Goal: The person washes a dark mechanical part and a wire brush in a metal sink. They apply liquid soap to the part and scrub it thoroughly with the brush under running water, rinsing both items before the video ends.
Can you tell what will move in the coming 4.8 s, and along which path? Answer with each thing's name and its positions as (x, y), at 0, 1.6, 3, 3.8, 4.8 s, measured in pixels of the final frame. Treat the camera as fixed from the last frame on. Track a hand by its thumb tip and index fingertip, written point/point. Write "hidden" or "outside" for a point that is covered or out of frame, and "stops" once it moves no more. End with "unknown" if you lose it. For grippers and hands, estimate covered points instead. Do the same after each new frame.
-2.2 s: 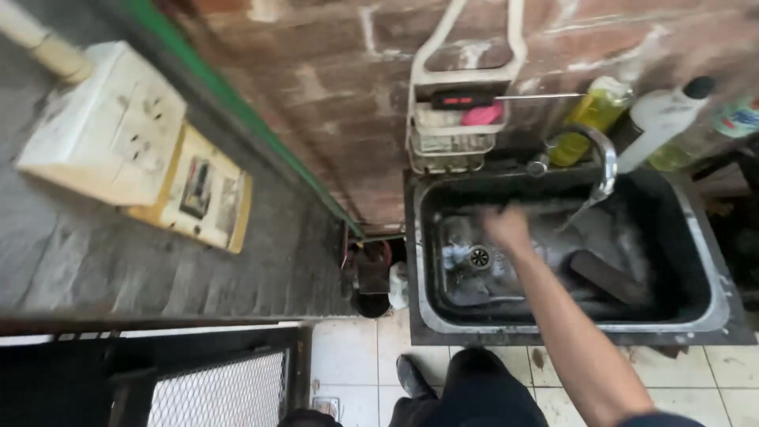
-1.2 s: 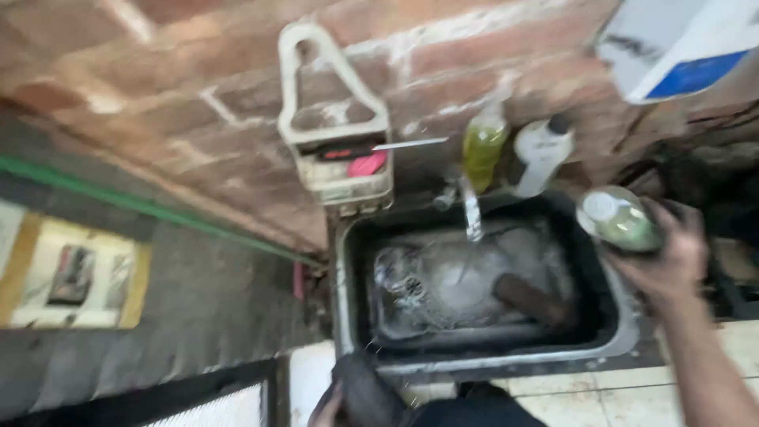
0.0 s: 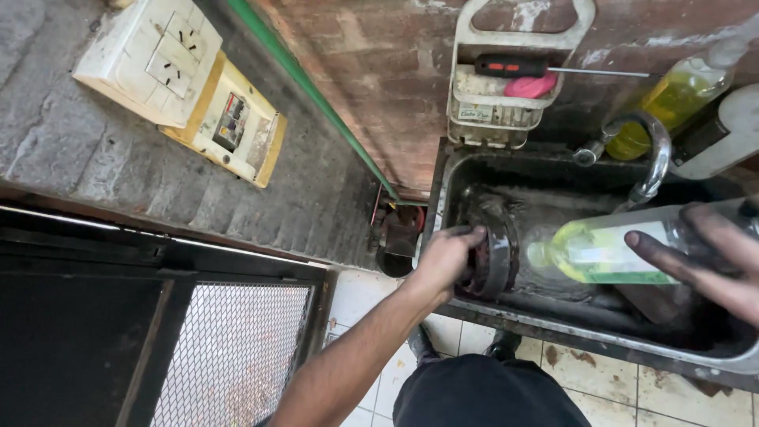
dark ring-shaped mechanical part: (489, 247) (510, 243) (487, 272) (489, 285) (454, 268)
wooden scrub brush: (650, 300) (650, 300) (650, 300) (650, 300) (621, 255)
clear dish soap bottle with green label: (640, 246) hidden outside outside outside
left hand: (486, 231)/(492, 239) (486, 212)/(503, 211) (458, 251)/(471, 252) (459, 266)/(472, 260) (424, 248)/(443, 247)

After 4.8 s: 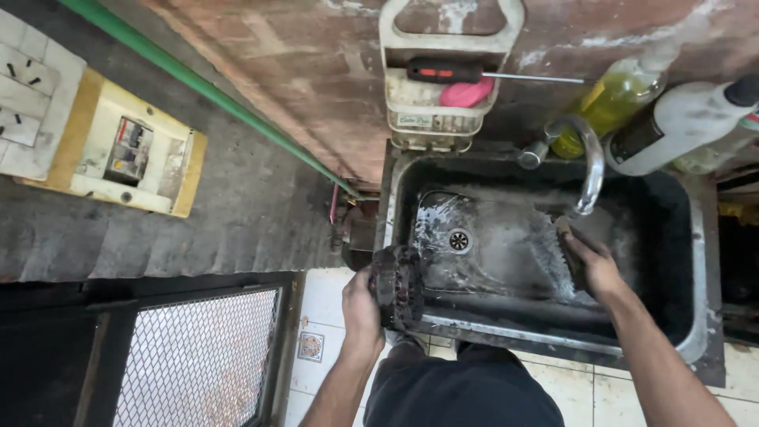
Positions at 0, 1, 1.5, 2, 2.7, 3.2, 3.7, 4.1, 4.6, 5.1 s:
dark ring-shaped mechanical part: (398, 287) (446, 259) (511, 238) (520, 238) (513, 227) (517, 221) (507, 233) (504, 233) (504, 243) (514, 235)
wooden scrub brush: (567, 251) (585, 266) (565, 259) (570, 260) (565, 273) (569, 256) (548, 239) (548, 243) (556, 239) (549, 237)
left hand: (366, 269)/(386, 265) (424, 242)/(439, 241) (499, 228)/(512, 228) (515, 230)/(516, 230) (504, 221)/(506, 221) (505, 218)/(508, 218) (497, 227)/(497, 230) (497, 221)/(496, 222) (492, 231)/(496, 231) (499, 225)/(527, 209)
right hand: (571, 237)/(564, 230) (595, 247)/(583, 239) (547, 267)/(559, 229) (559, 265)/(574, 225) (551, 267)/(568, 229) (554, 256)/(572, 218) (545, 242)/(552, 222) (540, 258)/(552, 222) (545, 246)/(556, 218) (532, 264)/(539, 219)

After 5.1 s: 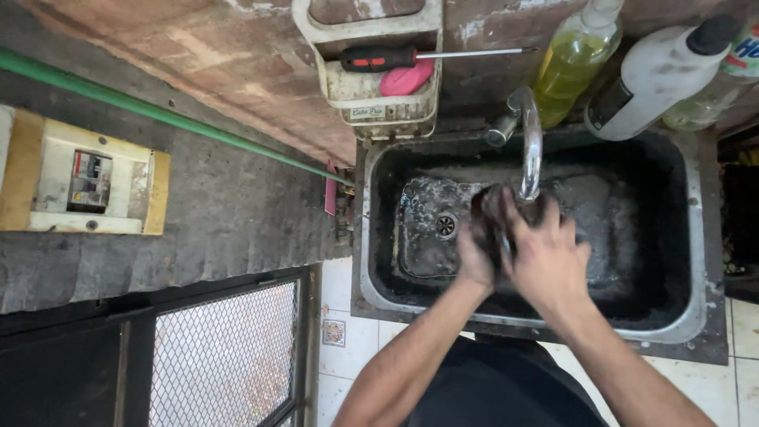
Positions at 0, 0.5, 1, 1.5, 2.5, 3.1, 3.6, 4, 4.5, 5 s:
dark ring-shaped mechanical part: (487, 219) (483, 205) (485, 204) (487, 206) (484, 207) (488, 215) (487, 212) (482, 193) (486, 207) (487, 208)
wooden scrub brush: (518, 219) (522, 230) (535, 228) (522, 195) (541, 227) (515, 205) (528, 229) (530, 214) (508, 194) (529, 224)
left hand: (469, 210)/(501, 189) (460, 210)/(493, 192) (446, 201)/(487, 180) (470, 203)/(501, 184) (465, 216)/(502, 192) (460, 202)/(500, 182) (458, 205)/(499, 183) (438, 190)/(485, 171) (458, 199)/(490, 178) (453, 198)/(490, 183)
right hand: (502, 250)/(507, 201) (509, 253)/(516, 204) (515, 251)/(526, 202) (518, 243)/(526, 205) (523, 253)/(532, 205) (509, 239)/(510, 184) (511, 249)/(511, 199) (515, 247)/(517, 207) (498, 230)/(502, 179) (514, 240)/(524, 203)

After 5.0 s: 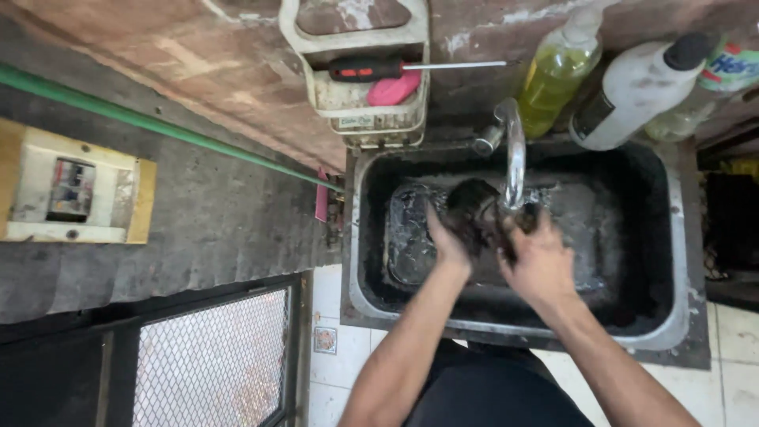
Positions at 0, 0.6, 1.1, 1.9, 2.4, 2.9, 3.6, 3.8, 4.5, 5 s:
dark ring-shaped mechanical part: (473, 212) (468, 204) (469, 214) (463, 214) (467, 196) (468, 203) (466, 204) (461, 201) (460, 208) (466, 205)
wooden scrub brush: (514, 228) (499, 217) (497, 207) (518, 219) (504, 218) (494, 196) (515, 220) (520, 217) (514, 230) (496, 210)
left hand: (440, 202)/(476, 187) (438, 195)/(475, 182) (451, 203)/(477, 189) (422, 198)/(461, 188) (433, 184)/(475, 169) (446, 192)/(479, 180) (422, 207)/(463, 195) (416, 192)/(466, 173) (428, 197)/(466, 178) (439, 197)/(472, 180)
right hand: (499, 244)/(509, 207) (486, 254)/(485, 199) (488, 244)/(495, 193) (494, 235)/(503, 200) (484, 244)/(484, 190) (486, 240)/(492, 192) (501, 244)/(507, 207) (503, 248)/(508, 206) (492, 249)/(486, 201) (492, 257)/(482, 200)

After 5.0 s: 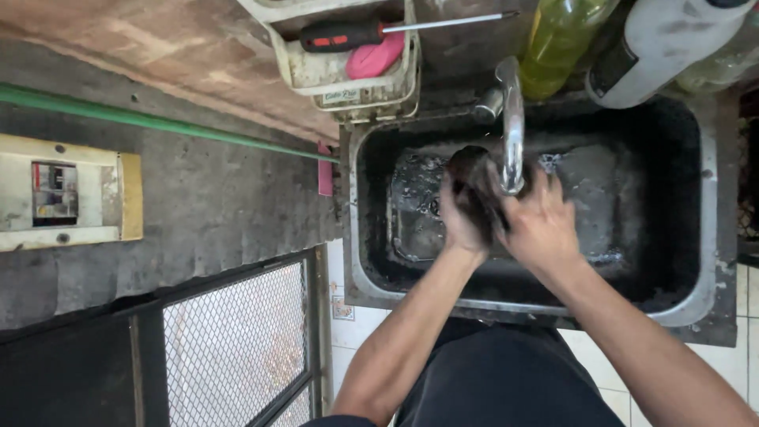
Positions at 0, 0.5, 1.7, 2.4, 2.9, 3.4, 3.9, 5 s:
dark ring-shaped mechanical part: (471, 185) (475, 194) (484, 185) (472, 184) (483, 193) (486, 191) (469, 187) (479, 178)
wooden scrub brush: (503, 190) (499, 180) (596, 183) (518, 186) (550, 208) (519, 197) (499, 206) (522, 202)
left hand: (441, 178)/(477, 158) (449, 178)/(487, 160) (434, 185)/(468, 160) (461, 180)/(475, 181) (462, 194)/(478, 190) (456, 185)/(497, 165) (431, 187)/(477, 163) (455, 185)/(498, 162)
right hand: (500, 240)/(488, 181) (499, 226)/(490, 166) (561, 216)/(570, 159) (506, 227)/(508, 189) (544, 256)/(526, 204) (507, 235)/(502, 184) (497, 232)/(484, 181) (515, 239)/(508, 189)

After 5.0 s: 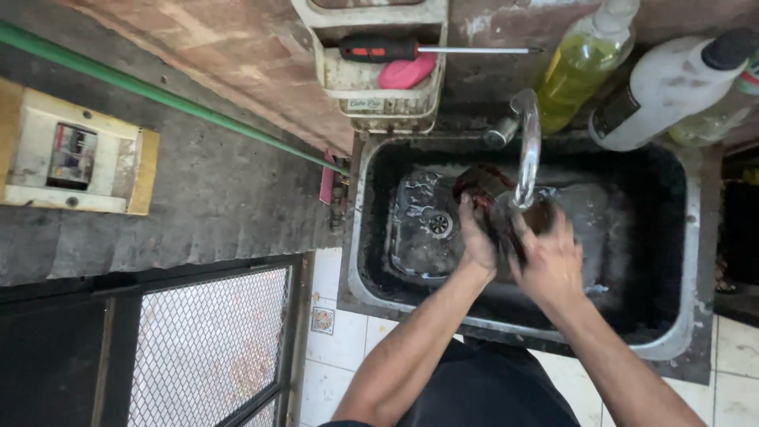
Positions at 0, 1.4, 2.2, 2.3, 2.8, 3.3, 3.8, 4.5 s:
dark ring-shaped mechanical part: (483, 197) (488, 220) (490, 198) (486, 198) (496, 205) (500, 222) stops
wooden scrub brush: (522, 223) (518, 223) (521, 201) (521, 225) (567, 194) (601, 211) (540, 242) (560, 239)
left hand: (460, 200)/(502, 185) (460, 203)/(503, 198) (460, 189)/(497, 173) (447, 187)/(492, 172) (448, 189)/(492, 176) (464, 202)/(503, 196) (455, 201)/(499, 196) (464, 198)/(496, 196)
right hand: (512, 258)/(511, 209) (502, 257)/(501, 208) (505, 235)/(510, 198) (507, 242)/(508, 197) (537, 221)/(553, 180) (583, 221)/(605, 184) (524, 248)/(539, 212) (540, 262)/(554, 219)

